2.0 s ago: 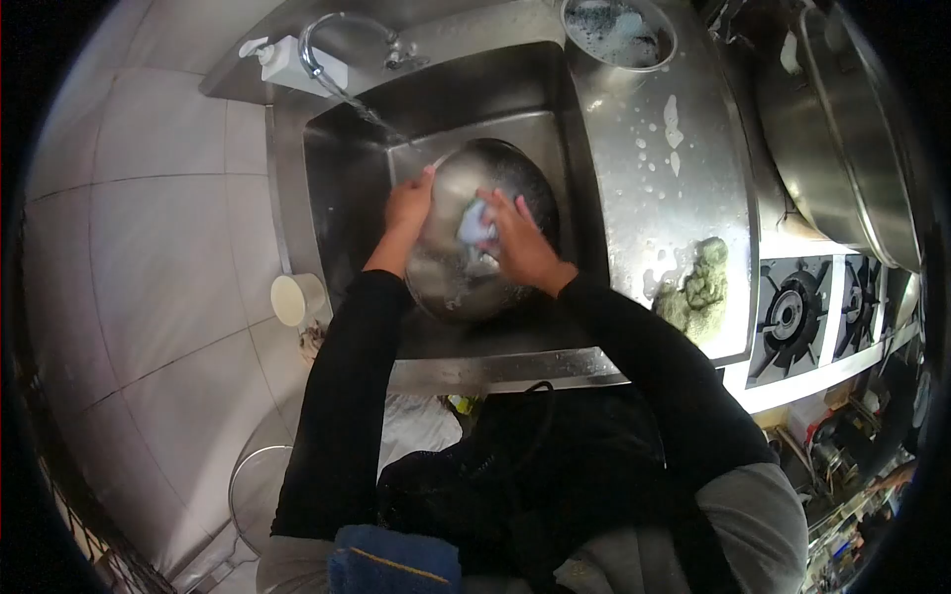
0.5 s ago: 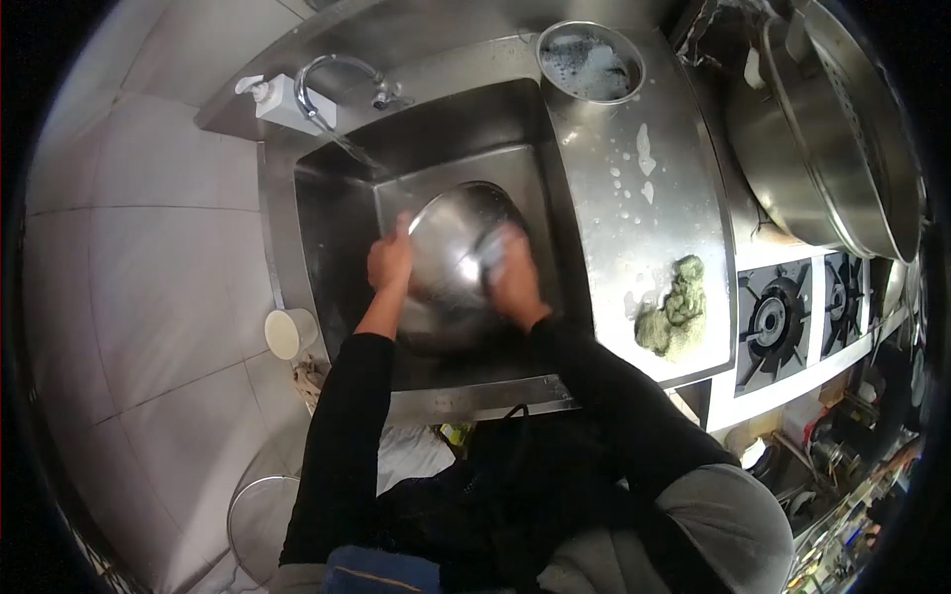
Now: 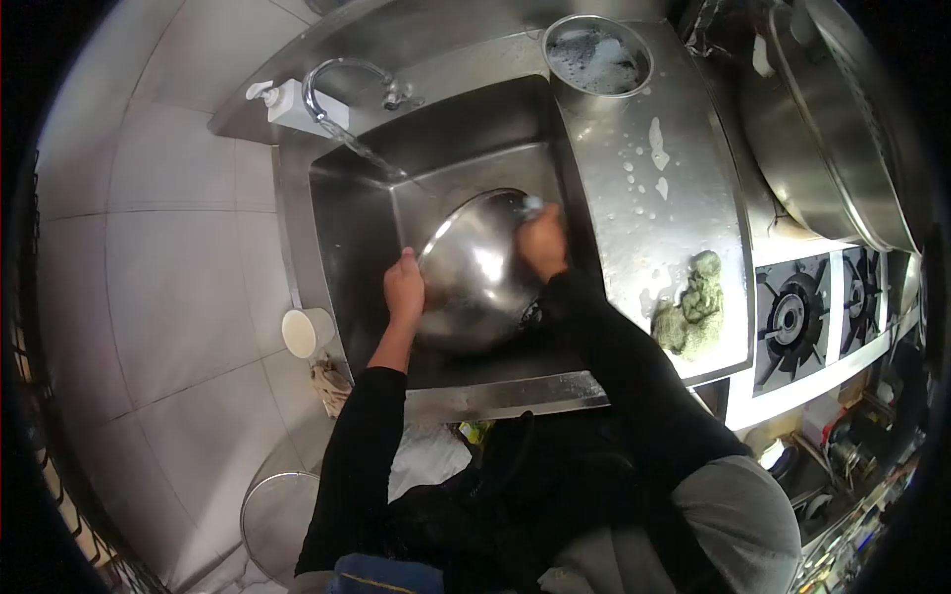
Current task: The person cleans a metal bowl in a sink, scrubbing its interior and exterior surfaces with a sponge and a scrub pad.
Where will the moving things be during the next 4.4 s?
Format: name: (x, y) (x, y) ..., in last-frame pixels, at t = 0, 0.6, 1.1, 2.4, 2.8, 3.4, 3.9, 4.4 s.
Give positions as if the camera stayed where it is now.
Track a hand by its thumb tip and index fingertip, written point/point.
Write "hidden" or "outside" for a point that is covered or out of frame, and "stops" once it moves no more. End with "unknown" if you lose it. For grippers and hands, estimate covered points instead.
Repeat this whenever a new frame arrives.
light blue sponge: (532, 209) (545, 221) (448, 236) (474, 205) (538, 190) (478, 257) (507, 207) (494, 194)
left hand: (405, 249)/(419, 272) (403, 259)/(422, 285) (409, 261)/(423, 285) (413, 235)/(430, 246) (422, 258)/(432, 262) (418, 257)/(431, 268) (415, 243)/(424, 247) (415, 254)/(445, 255)
right hand: (529, 220)/(541, 214) (532, 224)/(539, 208) (454, 242)/(455, 225) (471, 217)/(484, 207) (524, 196)/(527, 196) (486, 256)/(490, 242) (505, 213)/(508, 201) (494, 204)/(498, 191)

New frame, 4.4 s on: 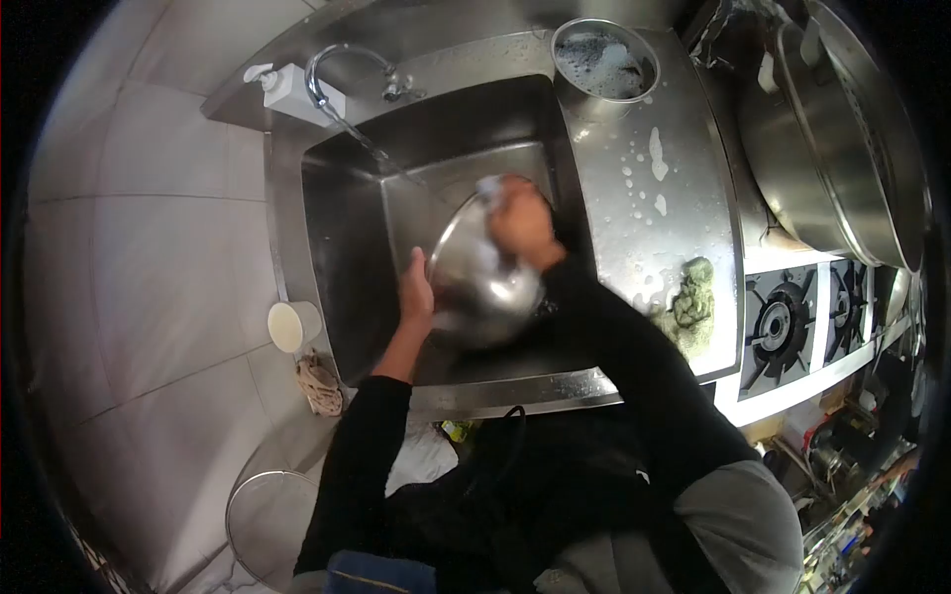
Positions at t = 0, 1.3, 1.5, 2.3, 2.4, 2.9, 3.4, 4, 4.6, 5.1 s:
large stainless steel bowl: (489, 267) (480, 268) (468, 264) (430, 245) (428, 240) (452, 191) (475, 248) (485, 262) stops
light blue sponge: (490, 192) (429, 249) (527, 208) (382, 176) (365, 172) (622, 217) (661, 222) stops
small thin black scrub pad: hidden hidden hidden hidden hidden hidden hidden (560, 109) (466, 234) (469, 230)
dark soapy scrub pad: (585, 59) (585, 59) (585, 59) (585, 59) (585, 59) (585, 59) (585, 59) (570, 99) (509, 151) (644, 96)
left hand: (409, 249)/(439, 251) (407, 239)/(410, 258) (401, 246)/(406, 264) (364, 233)/(366, 224) (378, 217)/(381, 204) (426, 129)/(402, 151) (409, 233)/(405, 216) (443, 238)/(451, 229) (459, 244)/(460, 245) (460, 239)/(462, 238)
right hand: (492, 202)/(496, 189) (439, 265)/(433, 247) (506, 205)/(503, 198) (384, 179)/(368, 172) (367, 173)/(349, 164) (624, 191)/(624, 182) (641, 78)/(637, 71) (578, 106)/(565, 90) (514, 166)/(508, 162) (662, 130)/(639, 105)

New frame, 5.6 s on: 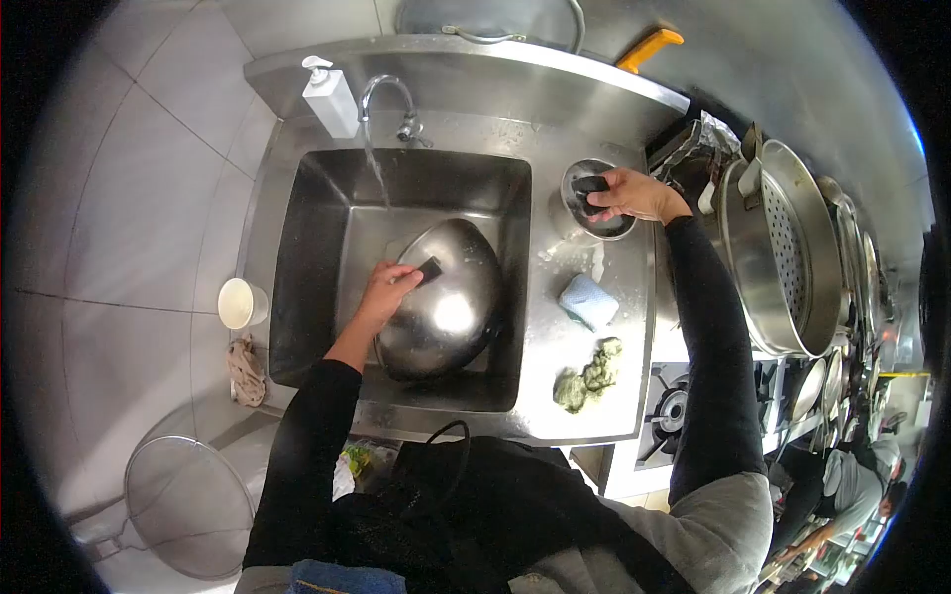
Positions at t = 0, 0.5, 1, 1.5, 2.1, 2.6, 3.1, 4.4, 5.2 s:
small thin black scrub pad: (428, 270) (429, 272) (455, 266) (433, 267) (439, 275) (454, 264) (463, 244) (423, 283) (427, 288)
left hand: (419, 275)/(416, 273) (419, 274)/(418, 274) (396, 265)/(403, 264) (405, 284)/(413, 287) (405, 288)/(411, 291) (406, 293)/(412, 298) (400, 301)/(407, 306) (414, 283)/(421, 296) (422, 290)/(419, 290)
right hand: (591, 199)/(586, 196) (574, 175)/(584, 173) (444, 265)/(447, 266) (430, 266)/(436, 263) (430, 275)/(431, 280) (443, 262)/(454, 263) (453, 243)/(464, 247) (432, 283)/(433, 278) (435, 281)/(433, 280)

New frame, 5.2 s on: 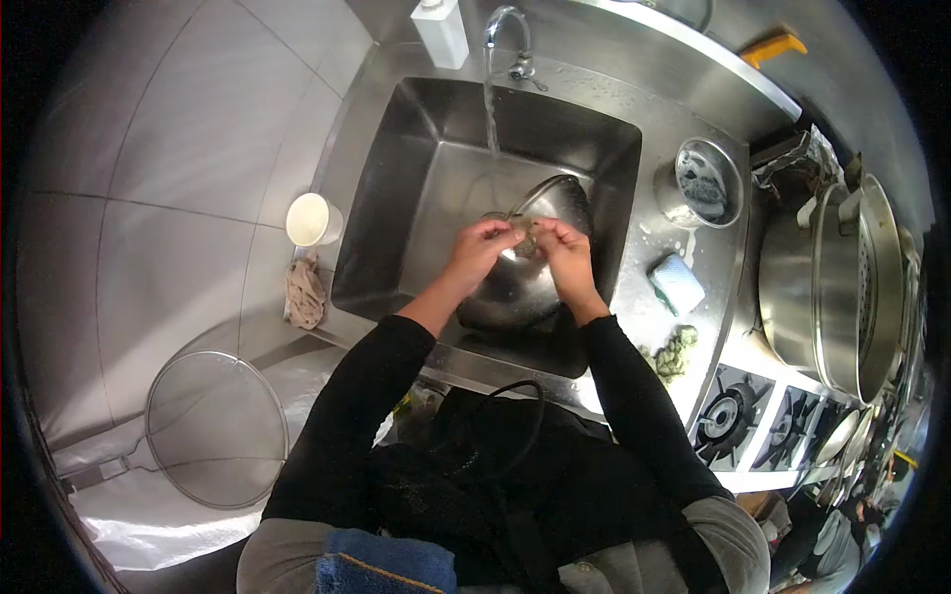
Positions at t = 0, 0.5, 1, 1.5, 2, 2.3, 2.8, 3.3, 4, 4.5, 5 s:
small thin black scrub pad: (526, 235) (528, 226) (528, 234) (528, 235) (529, 223) (520, 220) (560, 227) hidden hidden hidden hidden
left hand: (520, 235)/(515, 235) (525, 246)/(518, 237) (524, 239)/(519, 231) (510, 227)/(513, 229) (511, 226)/(513, 224) (513, 230)/(508, 212) (492, 218)/(493, 210) (500, 243)/(504, 250) (497, 242)/(499, 255) (478, 231)/(499, 246) (495, 222)/(501, 244)
right hand: (537, 228)/(534, 227) (548, 220)/(543, 220) (549, 230)/(545, 232) (564, 226)/(555, 230) (538, 226)/(542, 224) (527, 228)/(531, 218) (549, 226)/(556, 229) (535, 224)/(545, 228) (538, 224)/(548, 229) (550, 206)/(556, 209) (548, 209)/(552, 216)

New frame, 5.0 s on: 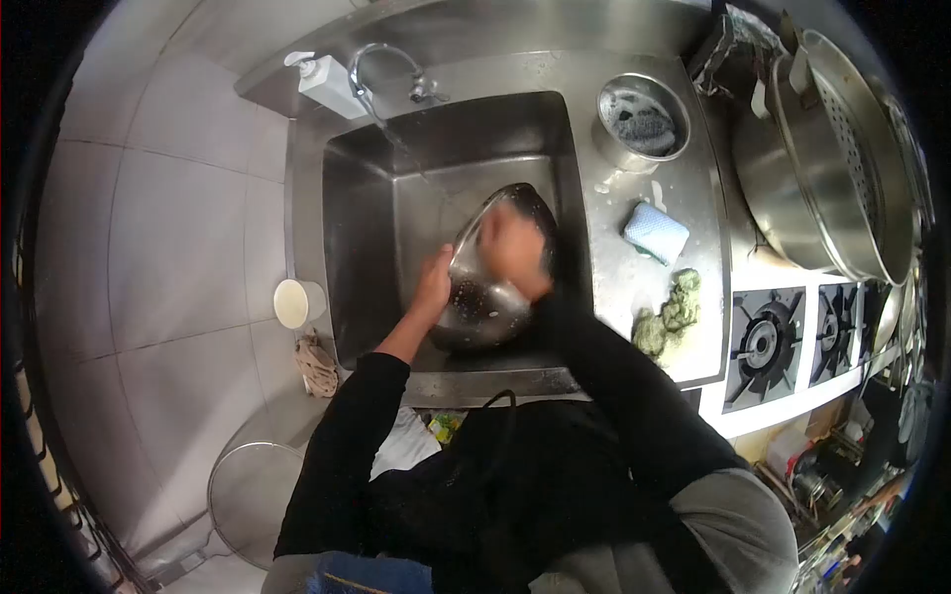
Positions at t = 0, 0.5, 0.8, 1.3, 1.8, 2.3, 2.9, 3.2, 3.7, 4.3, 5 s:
large stainless steel bowl: (493, 270) (501, 268) (502, 268) (503, 265) (492, 267) (494, 270) (502, 265) (493, 262) (503, 265) (513, 254) (509, 254)
left hand: (447, 245)/(463, 262) (451, 245)/(465, 257) (451, 246)/(468, 263) (454, 240)/(472, 256) (444, 224)/(449, 236) (454, 236)/(463, 257) (451, 251)/(472, 258) (437, 224)/(460, 243) (454, 249)/(455, 275) (440, 250)/(458, 256) (438, 249)/(445, 241)
right hand: (490, 214)/(499, 217) (505, 196)/(511, 199) (512, 182)/(517, 188) (482, 231)/(490, 233) (464, 229)/(474, 230) (513, 190)/(521, 195) (490, 222)/(499, 221) (459, 244)/(468, 241) (503, 199)/(511, 197) (486, 228)/(493, 222) (483, 251)/(491, 243)

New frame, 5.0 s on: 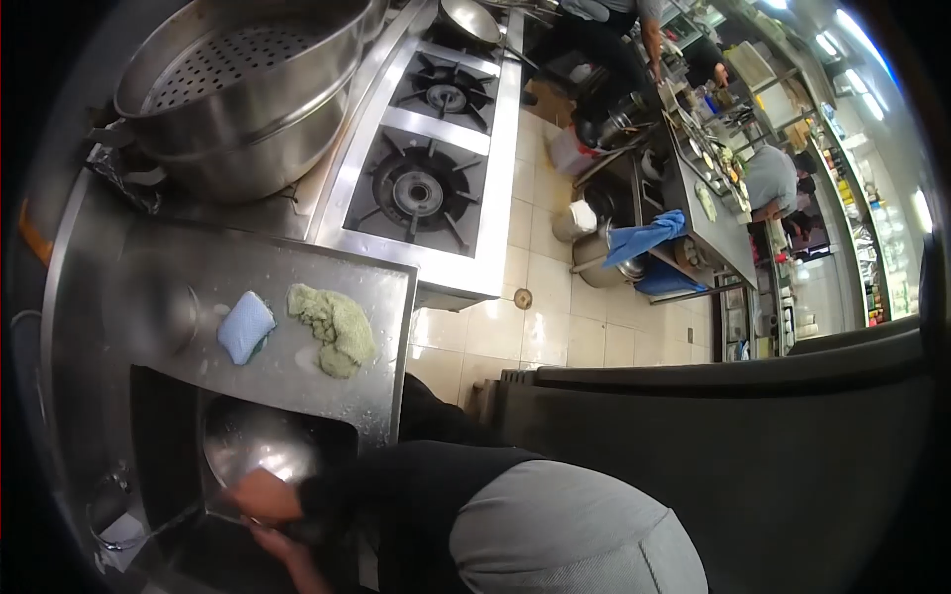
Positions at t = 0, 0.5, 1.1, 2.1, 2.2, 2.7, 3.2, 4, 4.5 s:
large stainless steel bowl: (262, 457) (257, 464) (264, 488) (263, 480) (262, 482) (256, 489) (257, 480) (245, 486) (250, 479)
small thin black scrub pad: hidden hidden hidden (198, 440) (208, 448) (259, 484) (251, 435) (151, 317) (223, 495)
left hand: (250, 519)/(246, 507) (248, 509)/(253, 497) (242, 513)/(243, 499) (277, 527)/(291, 522) (277, 537)/(287, 526) (261, 516)/(265, 517) (314, 439)/(290, 435) (236, 525)/(258, 531) (221, 512)/(230, 502)
right hand: (240, 500)/(234, 490) (230, 518)/(237, 518) (213, 468)/(217, 465) (204, 453)/(209, 445) (196, 438)/(201, 429) (250, 484)/(250, 477) (251, 439)/(253, 428) (160, 322)/(162, 314) (213, 485)/(208, 476)

